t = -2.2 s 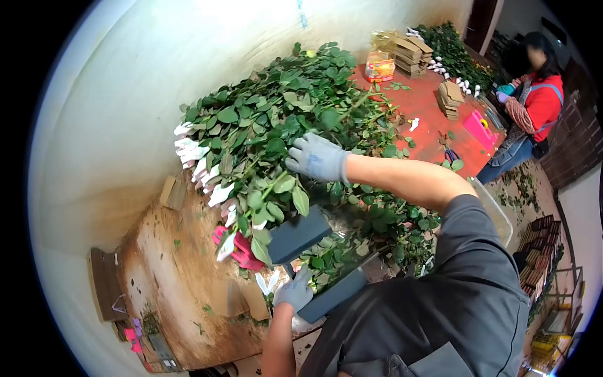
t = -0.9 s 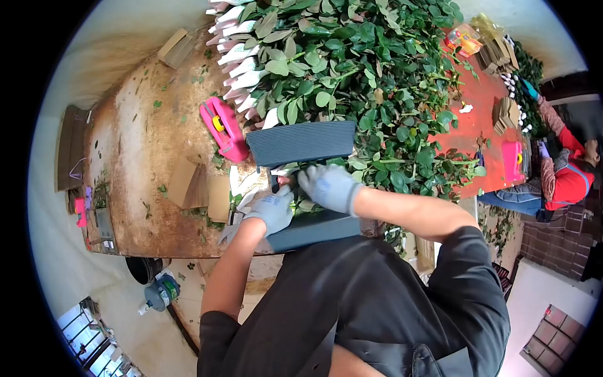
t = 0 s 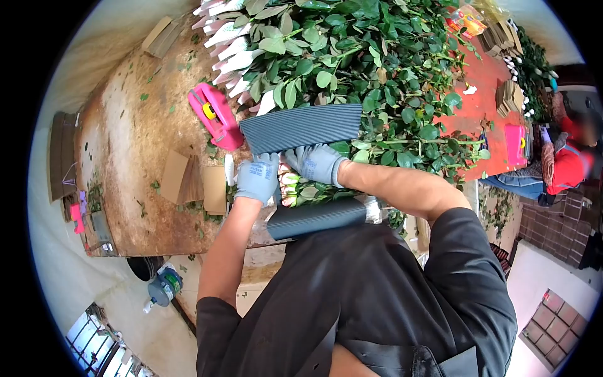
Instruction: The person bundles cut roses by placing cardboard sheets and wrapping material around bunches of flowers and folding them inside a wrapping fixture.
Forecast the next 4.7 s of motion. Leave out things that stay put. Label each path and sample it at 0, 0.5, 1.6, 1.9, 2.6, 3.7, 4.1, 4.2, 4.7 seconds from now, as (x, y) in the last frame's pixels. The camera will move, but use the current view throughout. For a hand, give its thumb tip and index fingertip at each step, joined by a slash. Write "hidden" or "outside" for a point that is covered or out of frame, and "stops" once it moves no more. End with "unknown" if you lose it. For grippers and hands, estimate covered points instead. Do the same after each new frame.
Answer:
long-stemmed rose: (381, 146) (378, 146) (419, 152) (419, 152) hidden hidden hidden hidden hidden
dark corrugated wrapping sheet: hidden hidden hidden hidden hidden hidden (308, 274) (308, 314) (312, 363)
white mesh bud sleeve: (269, 160) (227, 162) hidden hidden hidden hidden hidden hidden hidden
left hand: (269, 168)/(269, 160) (237, 181)/(233, 174) (295, 191)/(293, 162) (294, 189)/(292, 161) (266, 265)/(268, 260) (332, 299)/(331, 297) (325, 311)/(306, 296) (317, 317)/(297, 303) (310, 363)/(287, 354)
right hand: (300, 167)/(296, 154) (302, 160)/(289, 151) (353, 167)/(352, 160) (412, 205)/(414, 200) (346, 260)/(345, 253) (335, 210)/(335, 201) (313, 294)/(311, 286) (301, 310)/(300, 301) outside/(319, 364)

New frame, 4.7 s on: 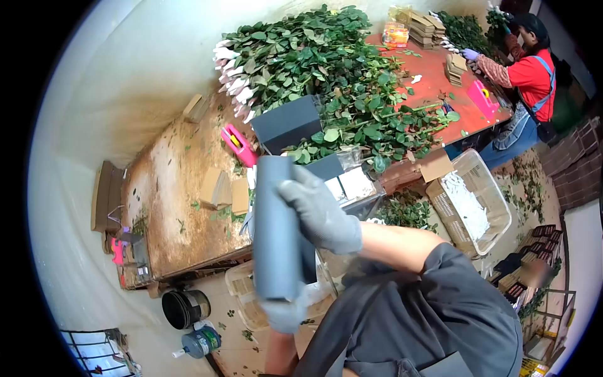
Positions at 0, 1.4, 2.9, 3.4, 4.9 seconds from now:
dark corrugated wrapping sheet: (277, 228) (280, 112) (281, 116) (286, 127) (299, 160)
left hand: (297, 287)/(268, 260) (280, 172)/(278, 176) (291, 181)/(285, 188) (289, 168)/(284, 175) (239, 150)/(239, 154)
right hand: (278, 181)/(268, 183) (297, 80)/(299, 83) (276, 144)/(273, 138) (292, 162)/(291, 158) (293, 161)/(288, 156)

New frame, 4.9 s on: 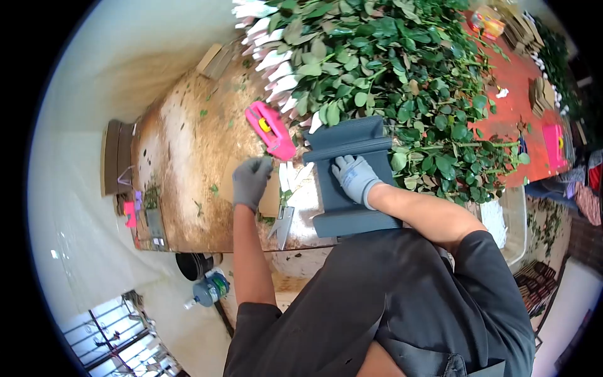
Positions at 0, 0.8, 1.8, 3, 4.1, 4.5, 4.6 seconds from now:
small brown cardboard piece: hidden hidden hidden (253, 181) (340, 181) stops
left hand: (272, 163)/(272, 163) (311, 185)/(307, 177) (273, 214)/(261, 210) (274, 181)/(245, 169) (351, 225)/(345, 197) (352, 226)/(339, 191) (354, 224)/(336, 189)
right hand: (343, 180)/(337, 169) (345, 181)/(337, 168) (343, 178)/(336, 166) (349, 178)/(339, 167) (344, 170)/(353, 170) stops

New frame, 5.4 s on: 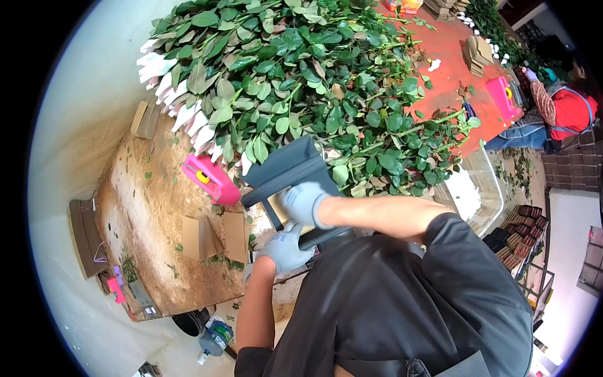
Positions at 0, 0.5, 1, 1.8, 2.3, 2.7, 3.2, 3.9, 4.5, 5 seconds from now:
long-stemmed rose: hidden hidden hidden (330, 120) (394, 56) (373, 177) (360, 186) (366, 204) (369, 202) (373, 193)
white mesh bud sleeve: hidden hidden hidden hidden (323, 99) (282, 228) (276, 209) (291, 236) (257, 228) hidden
left hand: (313, 252)/(298, 225) (310, 249)/(299, 226) (306, 249)/(298, 226) (310, 249)/(298, 227) (307, 250)/(297, 228) (312, 249)/(299, 232) (307, 251)/(298, 232) (284, 239)/(282, 236) (276, 248)/(269, 230) (298, 254)/(299, 234)
right hand: (293, 213)/(291, 206) (303, 360)/(289, 331) (304, 339)/(271, 307) (325, 134)/(324, 130) (405, 54)/(399, 50) (394, 169)/(386, 164) (321, 204)/(317, 195) (304, 225)/(297, 223) (299, 228)/(295, 226) (306, 156)/(303, 150)

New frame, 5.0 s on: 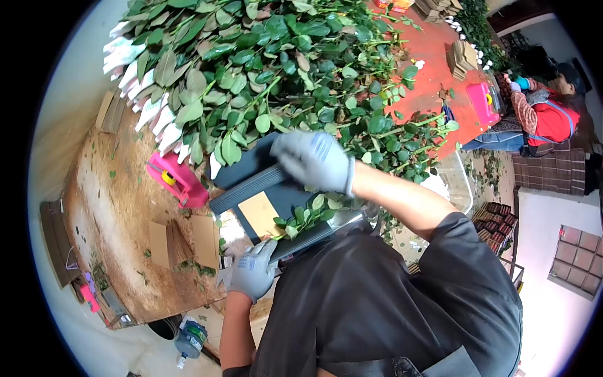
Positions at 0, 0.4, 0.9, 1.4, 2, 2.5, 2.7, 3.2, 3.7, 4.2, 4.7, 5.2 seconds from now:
long-stemmed rose: hidden (317, 126) (397, 84) (343, 179) (343, 183) (344, 184) (345, 183) (345, 182) (345, 181) (343, 183) (345, 184) (349, 186)
white mesh bud sleeve: hidden hidden (301, 98) (255, 227) (260, 235) (260, 234) (262, 232) (259, 233) (252, 238) (226, 235) (226, 235) hidden
left hand: (274, 263)/(273, 242) (270, 263)/(274, 244) (270, 263)/(273, 246) (268, 263)/(272, 246) (273, 263)/(271, 243) (255, 240)/(249, 235) (254, 238)/(249, 236) (247, 244)/(243, 241) (233, 248)/(231, 246) (250, 242)/(245, 224) (254, 248)/(249, 229) (283, 269)/(273, 244)
right hand: (283, 161)/(281, 154) (324, 132)/(323, 126) (444, 97)/(438, 85) (363, 185)/(358, 177) (276, 229)/(264, 223) (277, 228)/(267, 222) (278, 227)/(264, 220) (277, 225)/(264, 217) (275, 224)/(262, 218) (274, 227)/(264, 222) stops

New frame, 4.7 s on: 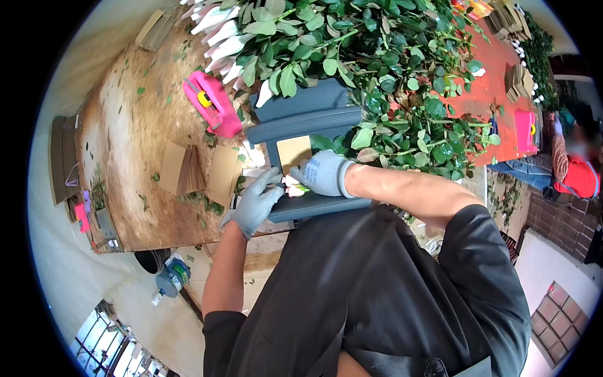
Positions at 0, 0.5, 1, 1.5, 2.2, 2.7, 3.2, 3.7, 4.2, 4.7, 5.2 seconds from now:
long-stemmed rose: (388, 156) (392, 158) (407, 157) (407, 157) (407, 157) hidden hidden hidden hidden hidden hidden
long-stemmed rose: hidden hidden hidden (388, 79) (439, 103) (390, 146) (387, 149) (388, 145) (387, 144) (388, 145) (399, 149)
white mesh bud sleeve: hidden hidden hidden hidden (297, 74) (287, 167) (286, 168) (290, 164) (231, 164) (236, 167) hidden
left hand: (280, 192)/(278, 172) (306, 222)/(302, 193) (306, 217)/(303, 186) (306, 215)/(302, 188) (307, 216)/(299, 191) (306, 213)/(299, 191) (305, 217)/(300, 186) (283, 173)/(276, 169) (231, 177)/(226, 172) (305, 222)/(299, 185) (302, 219)/(298, 177)
right hand: (307, 178)/(300, 172) (308, 180)/(297, 173) (360, 84)/(359, 76) (384, 79)/(387, 78) (451, 117)/(447, 107) (369, 155)/(367, 148) (314, 169)/(300, 158) (311, 162)/(297, 151) (309, 160)/(296, 150) (305, 168)/(296, 160) (308, 168)/(297, 159)

